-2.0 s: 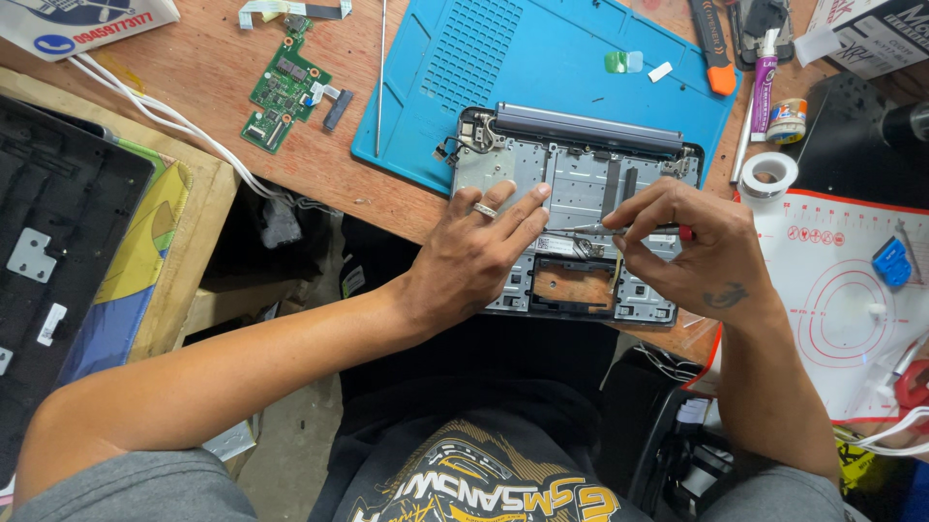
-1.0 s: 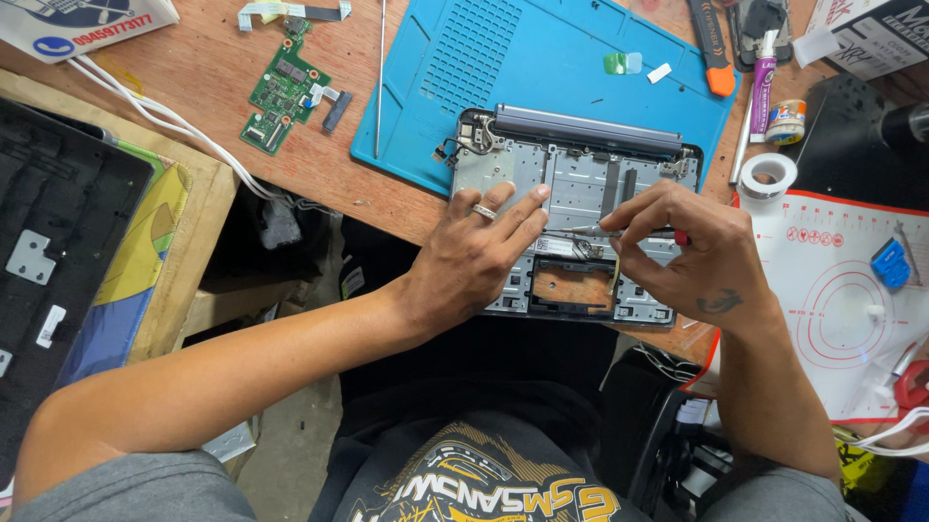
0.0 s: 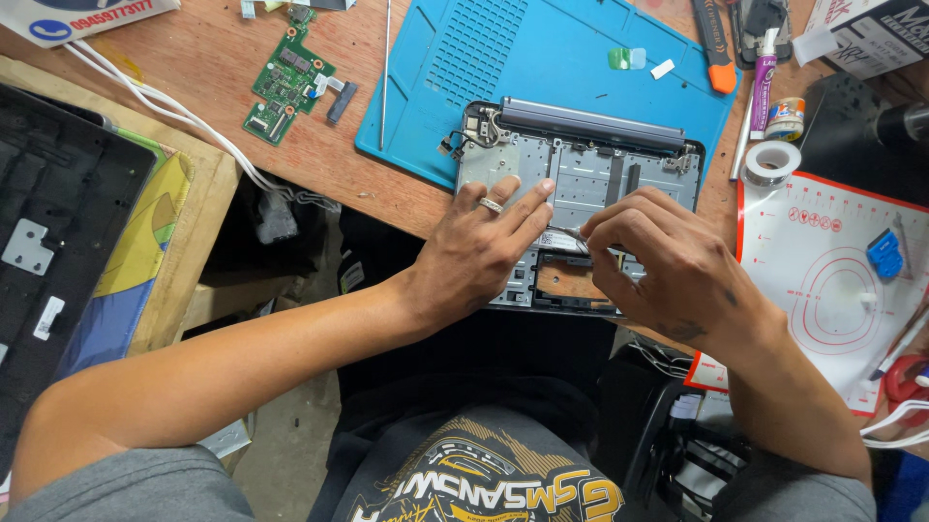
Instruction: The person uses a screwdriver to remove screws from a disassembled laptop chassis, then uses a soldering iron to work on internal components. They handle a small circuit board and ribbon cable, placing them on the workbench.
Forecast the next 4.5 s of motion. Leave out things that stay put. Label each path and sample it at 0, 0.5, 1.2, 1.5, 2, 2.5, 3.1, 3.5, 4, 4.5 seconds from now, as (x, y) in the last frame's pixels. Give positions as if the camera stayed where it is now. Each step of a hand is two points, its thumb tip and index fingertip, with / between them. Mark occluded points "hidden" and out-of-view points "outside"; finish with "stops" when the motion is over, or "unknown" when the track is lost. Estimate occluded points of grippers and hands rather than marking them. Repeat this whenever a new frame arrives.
silver precision screwdriver with red cap: (610, 238) (610, 235) (609, 232) (616, 226) (616, 227) (613, 226) (606, 220) (605, 218) (608, 215) (612, 224)
right hand: (593, 258)/(601, 248) (593, 257)/(604, 250) (595, 239)/(605, 233) (577, 229)/(603, 205) (582, 232)/(597, 214) (582, 228)/(589, 202) (570, 227)/(589, 202) (573, 221)/(591, 196) (580, 215)/(590, 193) (569, 228)/(594, 216)

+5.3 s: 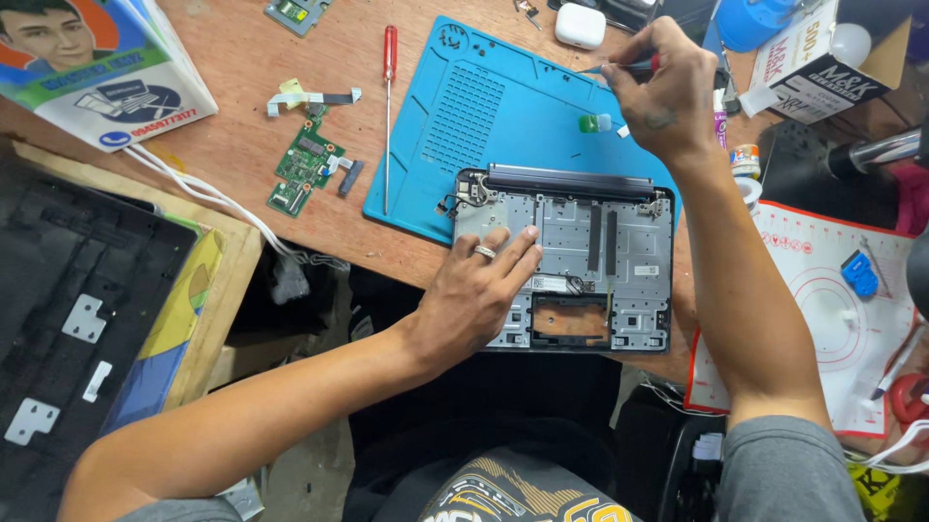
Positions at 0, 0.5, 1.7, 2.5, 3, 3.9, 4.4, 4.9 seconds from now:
silver precision screwdriver with red cap: (627, 67) (648, 81) (669, 176) (701, 171) (791, 146) (761, 132) (688, 122) (744, 133)
open laptop chassis with metal plate: (563, 261) (563, 261) (563, 261) (563, 261) (563, 261) (563, 261) (558, 241) (573, 244)
left hand: (500, 283)/(532, 245) (500, 286)/(534, 245) (499, 247)/(522, 220) (504, 206)/(519, 186) (564, 170)/(573, 155) (423, 299)/(423, 289) (442, 296)/(445, 294) (457, 269)/(463, 289)
right hand: (610, 68)/(628, 63) (629, 83)/(647, 78) (661, 177)/(683, 173) (697, 166)/(718, 168) (788, 142)/(819, 141) (761, 132)/(786, 131) (707, 141)/(692, 138) unknown

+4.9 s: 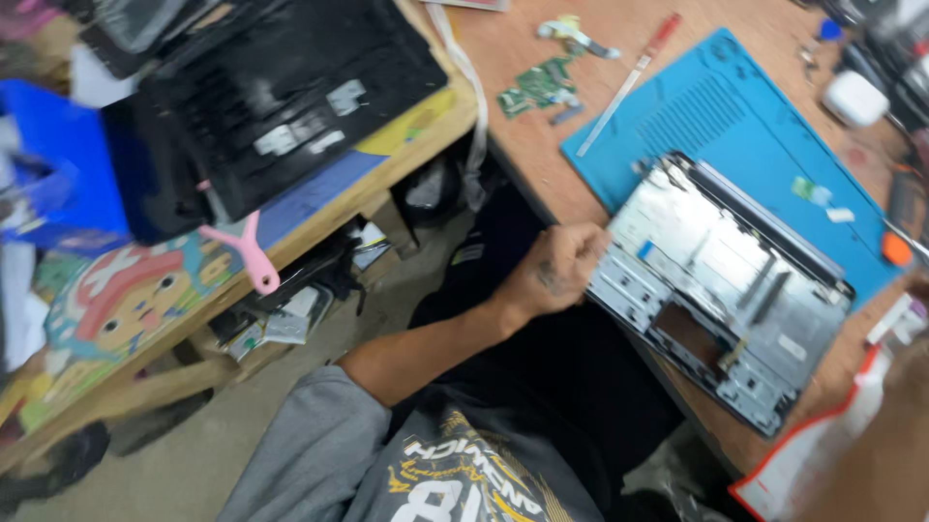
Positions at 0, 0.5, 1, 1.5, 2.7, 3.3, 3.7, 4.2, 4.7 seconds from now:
silver precision screwdriver with red cap: outside outside outside outside outside (877, 326) (876, 338) outside outside
open laptop chassis with metal plate: (723, 287) (772, 164) (753, 140) (785, 289) (793, 295) (825, 300) stops
left hand: (612, 235)/(601, 261) (598, 130)/(606, 160) (562, 109)/(575, 140) (628, 234)/(632, 264) (591, 261)/(598, 231) (588, 232)/(588, 218) (593, 227)/(594, 213) outside outside

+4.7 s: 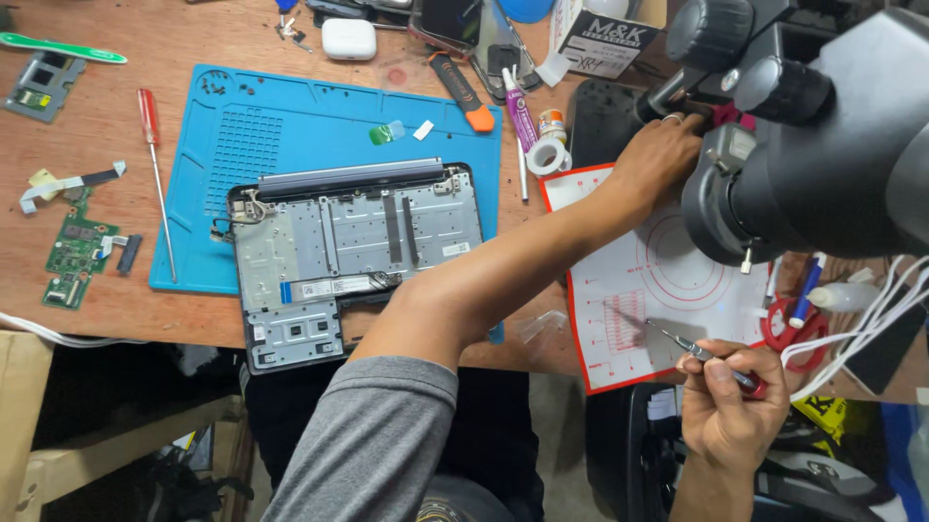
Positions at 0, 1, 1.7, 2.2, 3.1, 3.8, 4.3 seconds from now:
silver precision screwdriver with red cap: (705, 357) (698, 341) (603, 251) (536, 164) (517, 180) stops
metal tweezers: hidden hidden hidden (324, 251) (292, 226) (309, 209) (371, 228)
left hand: (688, 168)/(696, 154) (656, 190)/(681, 176) (401, 200)/(403, 205) (370, 234)/(384, 228) (346, 214)/(345, 205) (332, 213)/(332, 208) (359, 212)/(392, 211)
right hand: (714, 367)/(732, 369) (707, 349)/(723, 349) (618, 254)/(634, 254) (547, 159)/(562, 161) (528, 179)/(541, 178) stops

